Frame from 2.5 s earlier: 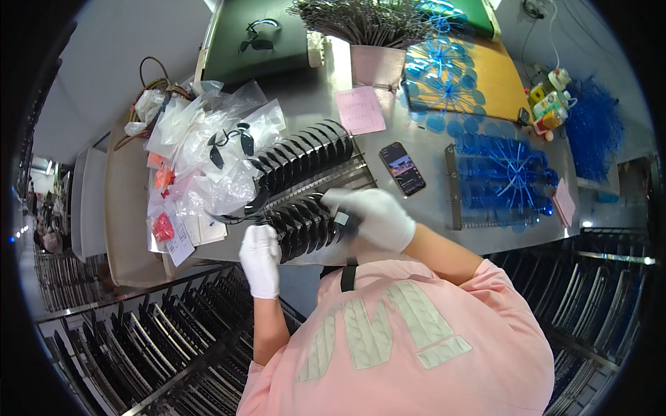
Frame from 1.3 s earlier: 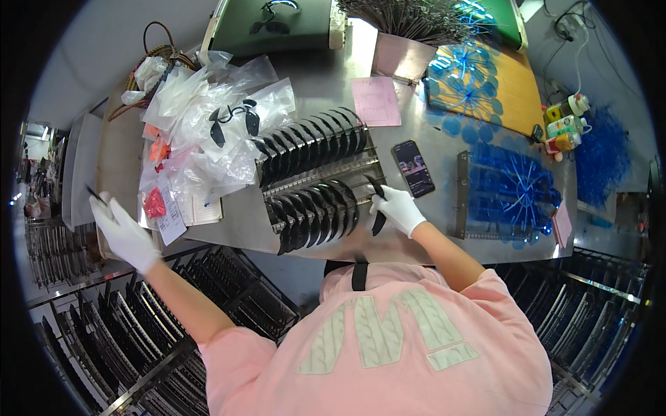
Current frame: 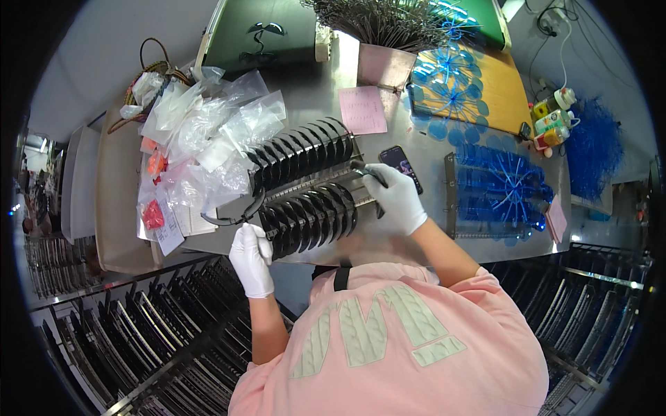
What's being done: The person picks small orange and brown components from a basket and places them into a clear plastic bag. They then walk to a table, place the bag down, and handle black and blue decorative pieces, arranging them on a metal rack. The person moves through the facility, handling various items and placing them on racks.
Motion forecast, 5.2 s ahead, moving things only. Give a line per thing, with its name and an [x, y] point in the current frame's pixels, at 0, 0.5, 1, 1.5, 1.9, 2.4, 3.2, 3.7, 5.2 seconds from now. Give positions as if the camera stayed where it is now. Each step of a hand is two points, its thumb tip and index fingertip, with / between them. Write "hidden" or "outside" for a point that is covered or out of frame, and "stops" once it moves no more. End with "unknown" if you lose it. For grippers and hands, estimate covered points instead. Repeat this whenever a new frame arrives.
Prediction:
metal rack filled with black lenses: [306, 187] [306, 187] [306, 187] [306, 187] [306, 187] [306, 187] [254, 228] [251, 240] [256, 240]
thin hooked metal rod: hidden hidden hidden hidden hidden hidden [209, 270] [220, 253] [245, 244]
black lens pair on sprue: [237, 215] [267, 221] [235, 243] hidden hidden hidden hidden hidden hidden
curved black lens: [375, 185] [359, 201] hidden hidden hidden hidden hidden hidden hidden
curved black lens: hidden hidden [387, 202] [366, 198] hidden hidden hidden hidden hidden
left hand: [250, 225]/[268, 236] [285, 233]/[294, 242] [243, 240]/[256, 243] [251, 92]/[249, 73] [344, 1]/outside outside [229, 249]/[231, 248] [238, 239]/[241, 237] [265, 232]/[268, 231]
right hand: [366, 187]/[359, 176] [373, 220]/[367, 204] [377, 199]/[374, 188] [371, 208]/[376, 176] [392, 209]/[392, 196] [407, 208]/[403, 194] [307, 234]/[279, 221] [320, 236]/[293, 221] [319, 234]/[293, 221]

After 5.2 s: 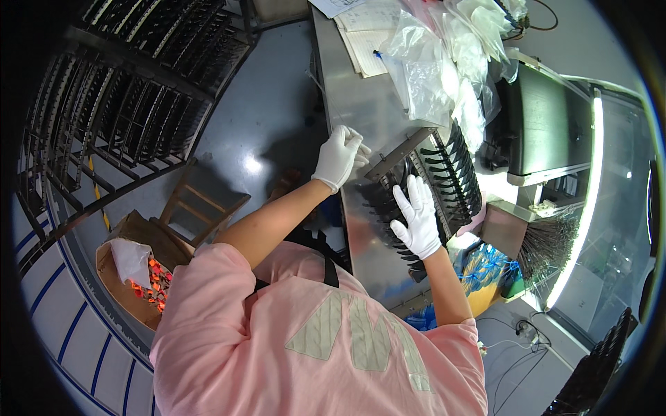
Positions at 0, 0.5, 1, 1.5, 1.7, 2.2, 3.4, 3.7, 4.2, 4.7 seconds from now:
metal rack filled with black lenses: [427, 192] [426, 199] [431, 196] [439, 204] [434, 201] [430, 199] [428, 198] [434, 203] [427, 197] [261, 163]
thin hooked metal rod: [333, 109] [370, 156] [357, 160] [361, 164] [360, 162] hidden hidden hidden hidden hidden
left hand: [361, 140]/[360, 142] [363, 140]/[363, 143] [348, 128]/[345, 131] [351, 154]/[350, 146] [349, 159]/[356, 138] [355, 165]/[351, 145] [360, 169]/[362, 149] [354, 163]/[353, 148] [358, 187]/[372, 182] [256, 167]/[265, 151]
right hand: [390, 221]/[396, 187] [410, 229]/[406, 206] [424, 236]/[436, 212] [414, 229]/[430, 207] [404, 228]/[426, 205] [404, 235]/[428, 213] [415, 247]/[431, 234] [413, 254]/[433, 242] [392, 261]/[395, 270] [384, 289]/[386, 291]

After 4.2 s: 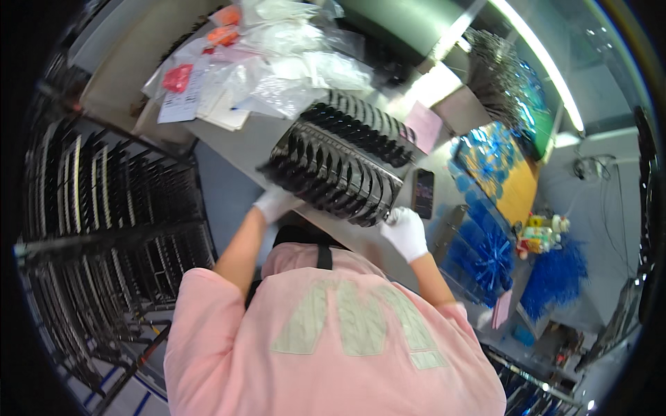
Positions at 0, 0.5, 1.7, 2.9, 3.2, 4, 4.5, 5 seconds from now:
metal rack filled with black lenses: [339, 156] [222, 228] [154, 263] hidden hidden hidden hidden hidden
empty metal lens rack: hidden hidden hidden [328, 170] [350, 174] stops
black lens pair on sprue: hidden hidden hidden [378, 75] [386, 98] [233, 118] [254, 135] [166, 137]
curved black lens: hidden hidden hidden hidden hidden [339, 137] [319, 131] [320, 124]
left hand: [309, 194]/[317, 182] [229, 238]/[231, 225] [142, 267]/[130, 260] [303, 196]/[300, 169] [319, 199]/[324, 191] [233, 136]/[241, 148] [262, 162]/[263, 166] [171, 94]/[175, 88]
right hand: [380, 222]/[390, 227] [363, 248]/[364, 248] [307, 222]/[318, 227] [381, 76]/[381, 79] [399, 131]/[398, 127] [334, 132]/[331, 126] [321, 123]/[324, 140] [343, 134]/[340, 130]

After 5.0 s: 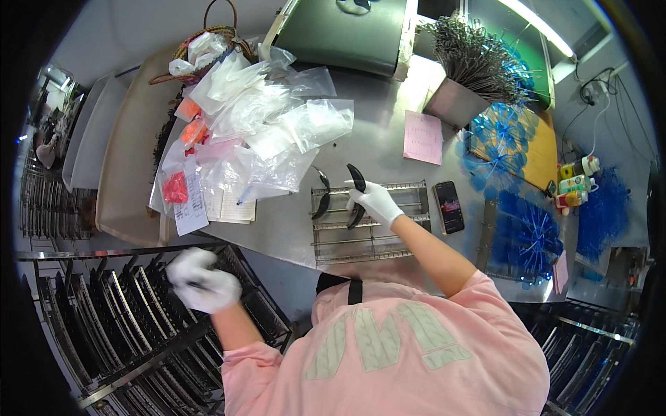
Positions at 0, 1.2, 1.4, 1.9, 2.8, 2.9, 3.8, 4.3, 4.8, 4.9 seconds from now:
curved black lens: [358, 196] [327, 193] stops
blue lens wheels on spoked sprues: hidden [523, 112] [523, 112] [508, 112] [519, 79] [525, 81] [570, 271] [565, 269] [600, 244] [611, 253]
left hand: [178, 249]/[177, 238] [468, 273]/[462, 241] [471, 269]/[462, 241] [464, 279]/[461, 256] [463, 282]/[458, 263] [464, 280]/[459, 261] [553, 286]/[554, 218] [547, 297]/[567, 250] [576, 260]/[596, 255] [591, 264]/[604, 269]
right hand: [350, 190]/[345, 185] [538, 180]/[530, 176] [533, 171]/[530, 162] [511, 126]/[514, 110] [526, 82]/[531, 69] [532, 88]/[538, 75] [542, 275]/[569, 247] [533, 274]/[543, 245] [556, 278]/[545, 266] [566, 290]/[542, 290]

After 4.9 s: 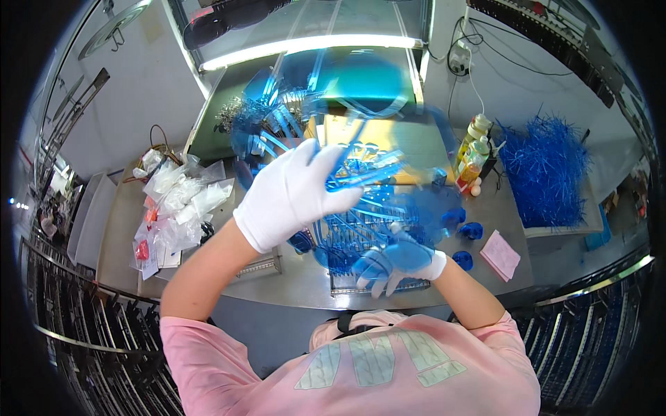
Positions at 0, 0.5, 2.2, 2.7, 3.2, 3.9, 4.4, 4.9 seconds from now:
blue lens wheels on spoked sprues: [333, 166] [360, 156] [401, 136] [401, 153] [409, 161] [515, 177] [515, 179] [503, 165]
stack of blue lenses: hidden hidden [377, 232] [384, 217] [399, 199] [444, 262] [420, 266] [409, 258]
left hand: [331, 198]/[357, 190] [338, 188]/[382, 177] [404, 174]/[394, 135] [394, 172]/[388, 141] [398, 155]/[393, 142] [435, 189]/[484, 203] [439, 201]/[484, 198] [430, 195]/[470, 153]
right hand: [383, 253]/[353, 265] [365, 253]/[350, 247] [366, 225]/[356, 215] [374, 207]/[363, 203] [385, 191]/[381, 186] [424, 265]/[415, 264] [427, 252]/[382, 260] [405, 246]/[379, 245]

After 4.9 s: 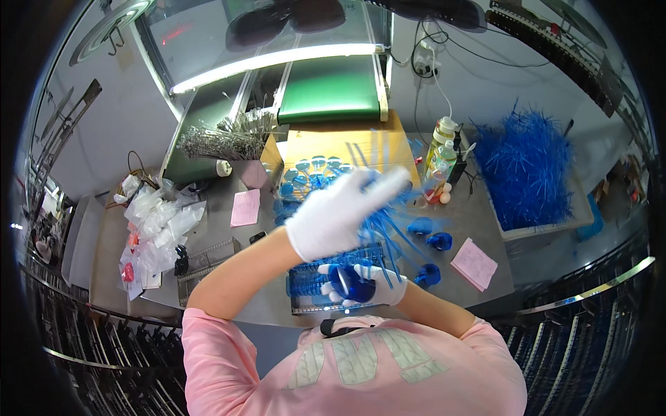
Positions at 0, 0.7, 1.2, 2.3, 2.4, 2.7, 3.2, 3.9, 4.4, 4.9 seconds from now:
blue lens wheels on spoked sprues: [377, 208] [355, 222] [380, 225] [611, 166] [611, 166] hidden hidden hidden hidden hidden
stack of blue lenses: [351, 283] [347, 262] [351, 269] [409, 253] [409, 253] [409, 253] [409, 253] [409, 253] hidden hidden
tall metal trolley of blue lenses: [578, 338] [578, 338] [578, 338] [578, 338] [578, 338] [578, 338] hidden [553, 409] outside [542, 398]
left hand: [363, 220]/[399, 172] [371, 237]/[369, 168] [382, 236]/[362, 178] [556, 160]/[546, 147] [566, 182]/[560, 167] [580, 272]/[580, 272] [573, 280]/[571, 276] [543, 358]/[560, 330] [553, 371]/[554, 368] [547, 335]/[545, 338]
right hand: [345, 271]/[324, 268] [335, 272]/[334, 248] [348, 269]/[349, 246] [489, 315]/[490, 310] [496, 324]/[497, 319] outside unknown

